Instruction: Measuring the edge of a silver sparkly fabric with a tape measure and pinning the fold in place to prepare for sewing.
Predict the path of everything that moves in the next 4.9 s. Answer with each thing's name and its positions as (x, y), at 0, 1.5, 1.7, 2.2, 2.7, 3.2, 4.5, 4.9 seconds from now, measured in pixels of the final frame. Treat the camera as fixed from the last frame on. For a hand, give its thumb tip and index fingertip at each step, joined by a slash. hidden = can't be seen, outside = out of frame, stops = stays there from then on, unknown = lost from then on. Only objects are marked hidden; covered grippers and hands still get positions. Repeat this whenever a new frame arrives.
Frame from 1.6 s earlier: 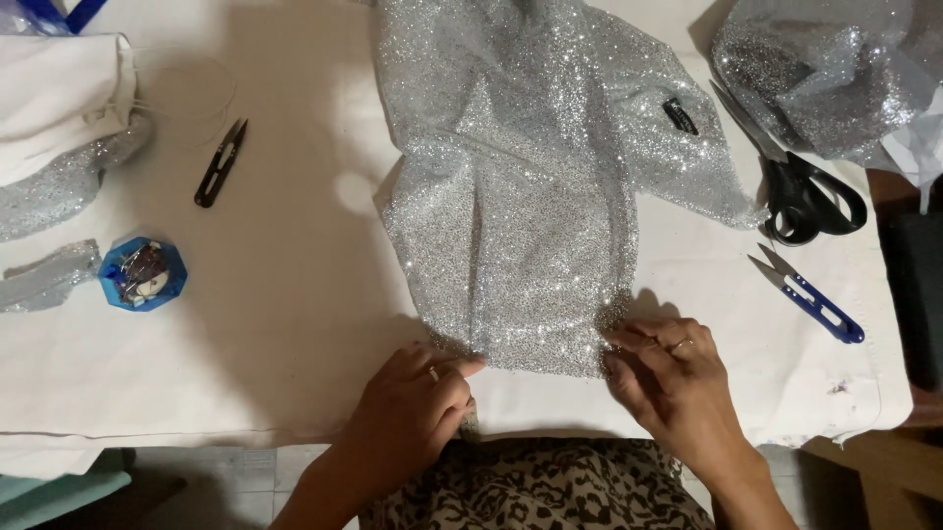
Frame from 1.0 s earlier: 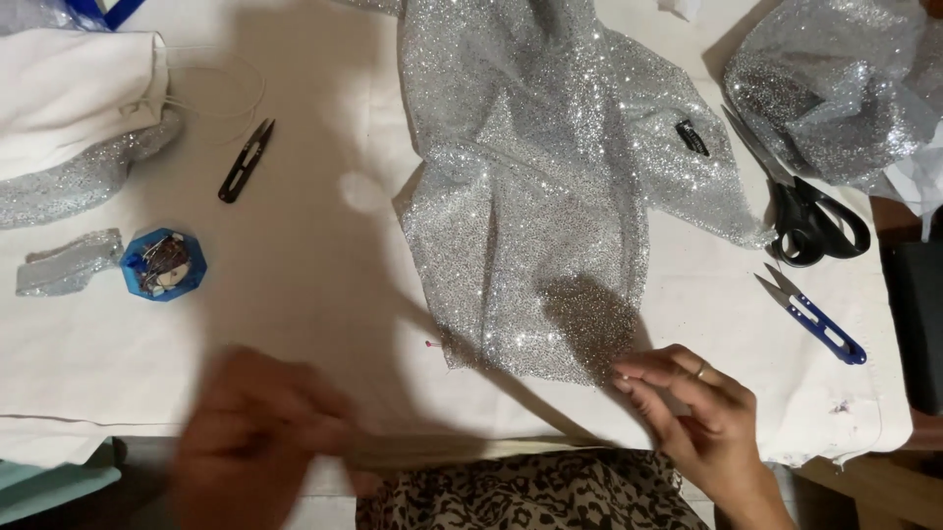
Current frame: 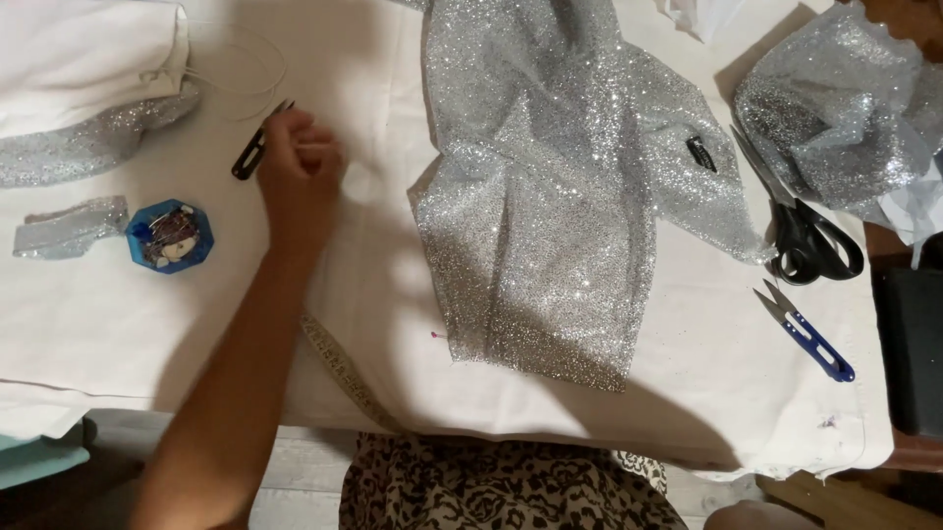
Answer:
beige tape measure: (312, 330) (297, 289) stops
left hand: (337, 149)/(305, 120) (435, 324)/(427, 314) (461, 327)/(444, 339) (472, 300)/(465, 301) (514, 346)/(509, 313) (503, 338)/(504, 320) (498, 339)/(501, 321) (498, 340)/(498, 324)
right hand: outside/(603, 513) (549, 366)/(541, 335) (522, 377)/(515, 342) (530, 364)/(530, 336) (529, 320)/(518, 298) (513, 327)/(506, 313) (668, 314)/(670, 297) (663, 314)/(656, 301)

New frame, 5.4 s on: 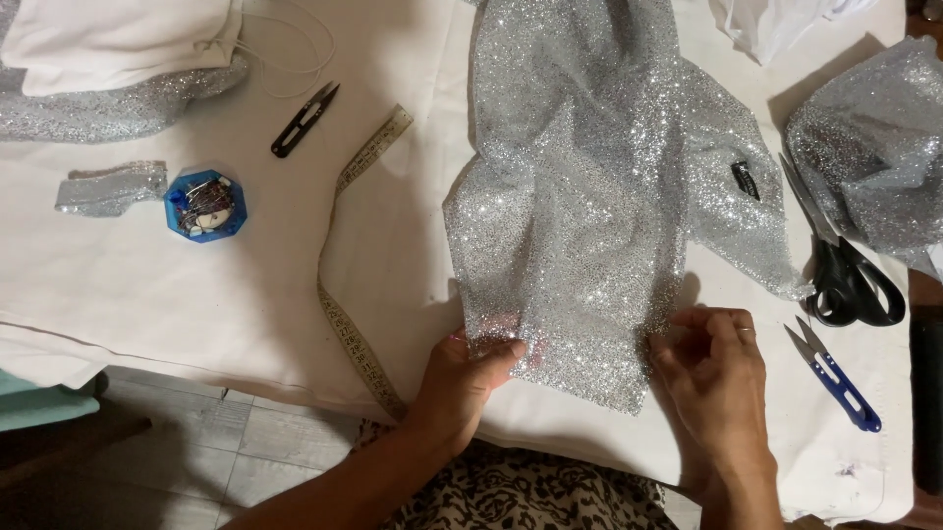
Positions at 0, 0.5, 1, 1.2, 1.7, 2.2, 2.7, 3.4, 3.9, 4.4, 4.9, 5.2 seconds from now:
silver sparkly garment with black label: (585, 196) (584, 195) (584, 194) (583, 195) (580, 191) (580, 189) (580, 189) (591, 136) (597, 112) (603, 113) (616, 99) (628, 69)
left hand: (520, 347)/(515, 337) (521, 349)/(516, 327) (520, 349)/(514, 331) (521, 349)/(516, 338) (490, 335)/(500, 329) (493, 348)/(499, 323) (490, 382)/(474, 308) (544, 294)/(563, 275) (608, 256)/(605, 206) (610, 268)/(607, 262) (590, 279)/(599, 271) (598, 222)/(604, 220)
right hand: (657, 351)/(678, 324) (660, 351)/(677, 326) (601, 378)/(619, 347) (524, 413)/(536, 361) (515, 391)/(528, 342) (533, 376)/(532, 340) (538, 368)/(537, 344) (586, 303)/(580, 303) (617, 261)/(617, 279) (607, 277)/(604, 286) (656, 306)/(688, 248) (693, 264)/(714, 201)

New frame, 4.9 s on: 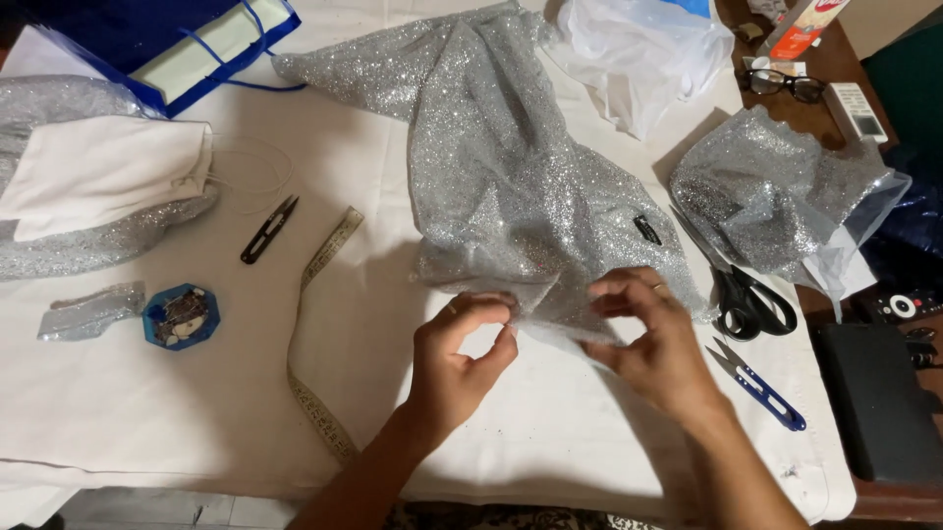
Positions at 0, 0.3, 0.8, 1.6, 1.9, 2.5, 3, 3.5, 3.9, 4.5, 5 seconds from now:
silver sparkly garment with black label: (511, 184) (516, 162) (512, 172) (557, 124) (521, 221) (509, 232) stops
left hand: (510, 325)/(514, 318) (509, 279)/(513, 277) (493, 294)/(502, 292) (472, 87)/(468, 87) (475, 370)/(480, 374) (476, 402)/(479, 392) (460, 365)/(463, 346) (421, 249)/(431, 250) (464, 235)/(463, 248) (474, 262)/(460, 275) (459, 328)/(480, 317)
right hand: (575, 340)/(588, 290) (585, 301)/(589, 251) (553, 324)/(549, 310) (715, 135)/(731, 112) (622, 362)/(601, 347) (530, 349)/(519, 315) (541, 328)/(538, 302) (508, 347)/(503, 318) (511, 356)/(503, 328) (508, 375)/(504, 344) (496, 374)/(493, 338)

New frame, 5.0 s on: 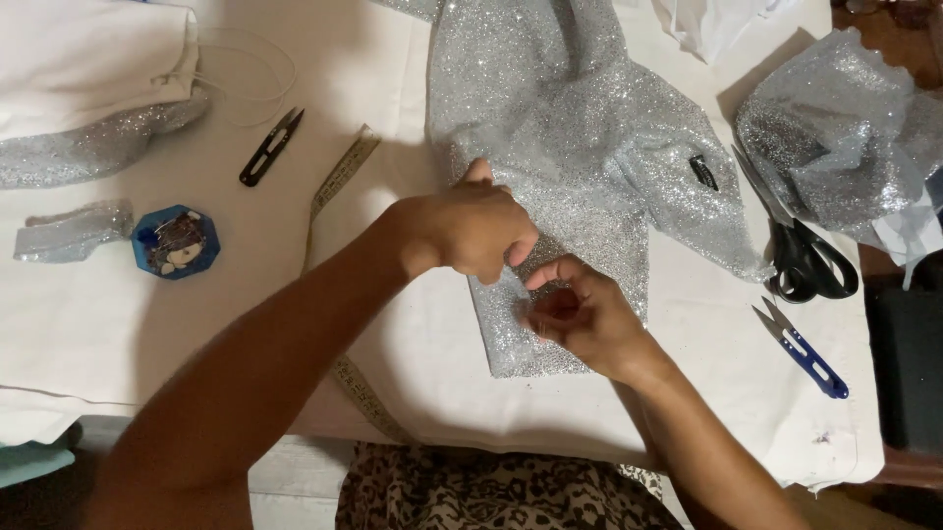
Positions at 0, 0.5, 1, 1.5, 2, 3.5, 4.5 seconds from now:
left hand: (486, 277)/(510, 265) (422, 301)/(430, 306) (445, 325)/(443, 329) (516, 312)/(493, 312) (496, 258)/(510, 258) (503, 370)/(488, 339) (497, 370)/(489, 340)
right hand: (526, 329)/(524, 290) (543, 331)/(533, 309) (527, 338)/(507, 324) (525, 338)/(519, 309) (545, 346)/(545, 310) (539, 322)/(544, 292) (500, 356)/(492, 320)

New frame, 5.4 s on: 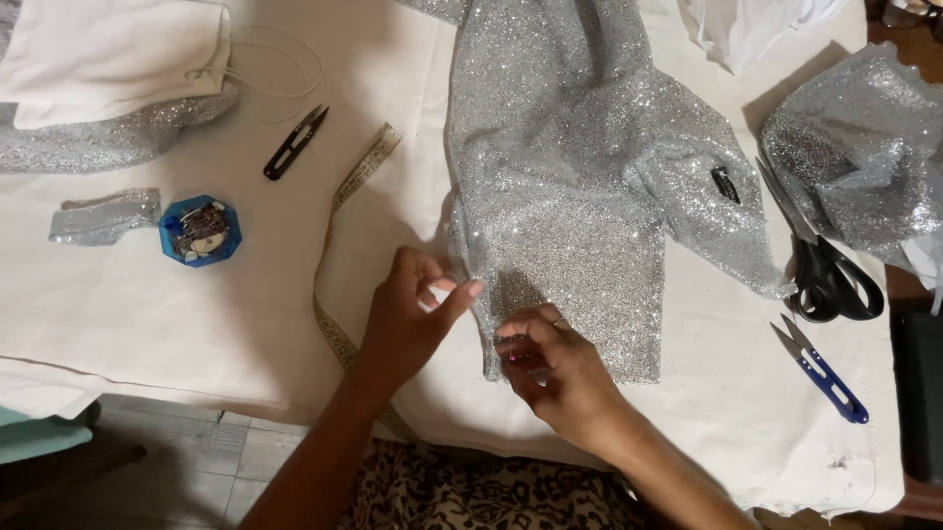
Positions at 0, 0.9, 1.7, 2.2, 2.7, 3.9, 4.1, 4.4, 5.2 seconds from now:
left hand: (474, 290)/(442, 284) (456, 286)/(452, 247) (491, 341)/(494, 305) (490, 340)/(494, 305) (458, 354)/(479, 334) (450, 368)/(457, 373) (452, 370)/(465, 372) (451, 381)/(473, 376) (476, 370)/(461, 341)
right hand: (509, 376)/(498, 338) (500, 377)/(498, 327) (506, 370)/(507, 322) (508, 366)/(506, 322) (570, 365)/(573, 326) (569, 392)/(557, 366) (544, 329)/(531, 304) (457, 272)/(422, 242) (467, 249)/(457, 206)

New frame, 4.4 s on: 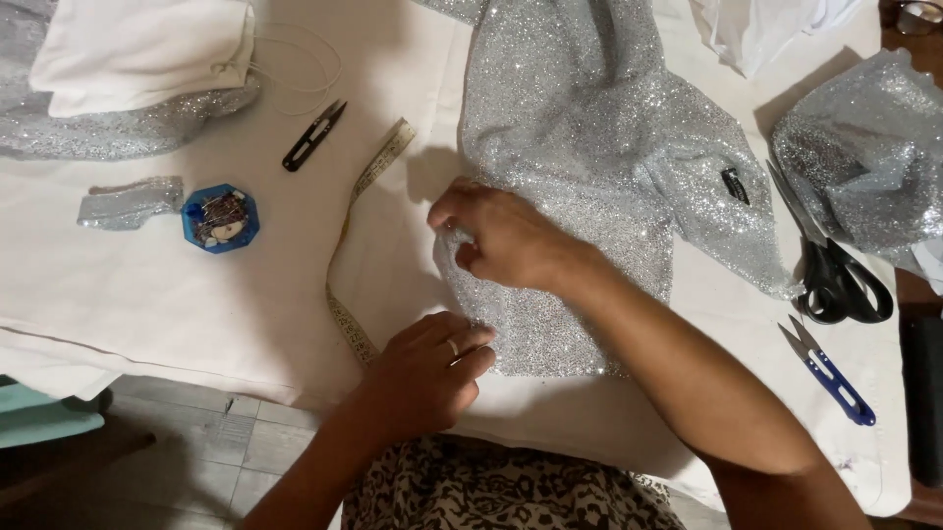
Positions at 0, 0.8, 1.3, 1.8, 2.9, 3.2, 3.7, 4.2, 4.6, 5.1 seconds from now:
silver sparkly garment with black label: (575, 180) (578, 179) (605, 188) (598, 187) (587, 184) (601, 186) (605, 183) stops
left hand: (461, 364)/(483, 358) (485, 355)/(472, 325) (514, 365)/(516, 330) (516, 359)/(526, 352) outside (445, 464)/(430, 461) (529, 382)/(531, 354) (523, 381)/(528, 347) (523, 387)/(529, 357) (526, 390)/(529, 361)
right hand: (469, 258)/(436, 228) (480, 236)/(470, 193) (585, 259)/(593, 223) (588, 337)/(591, 300) (549, 271)/(547, 233) (567, 285)/(571, 251) (578, 283)/(585, 250) (583, 295)/(586, 259) stops

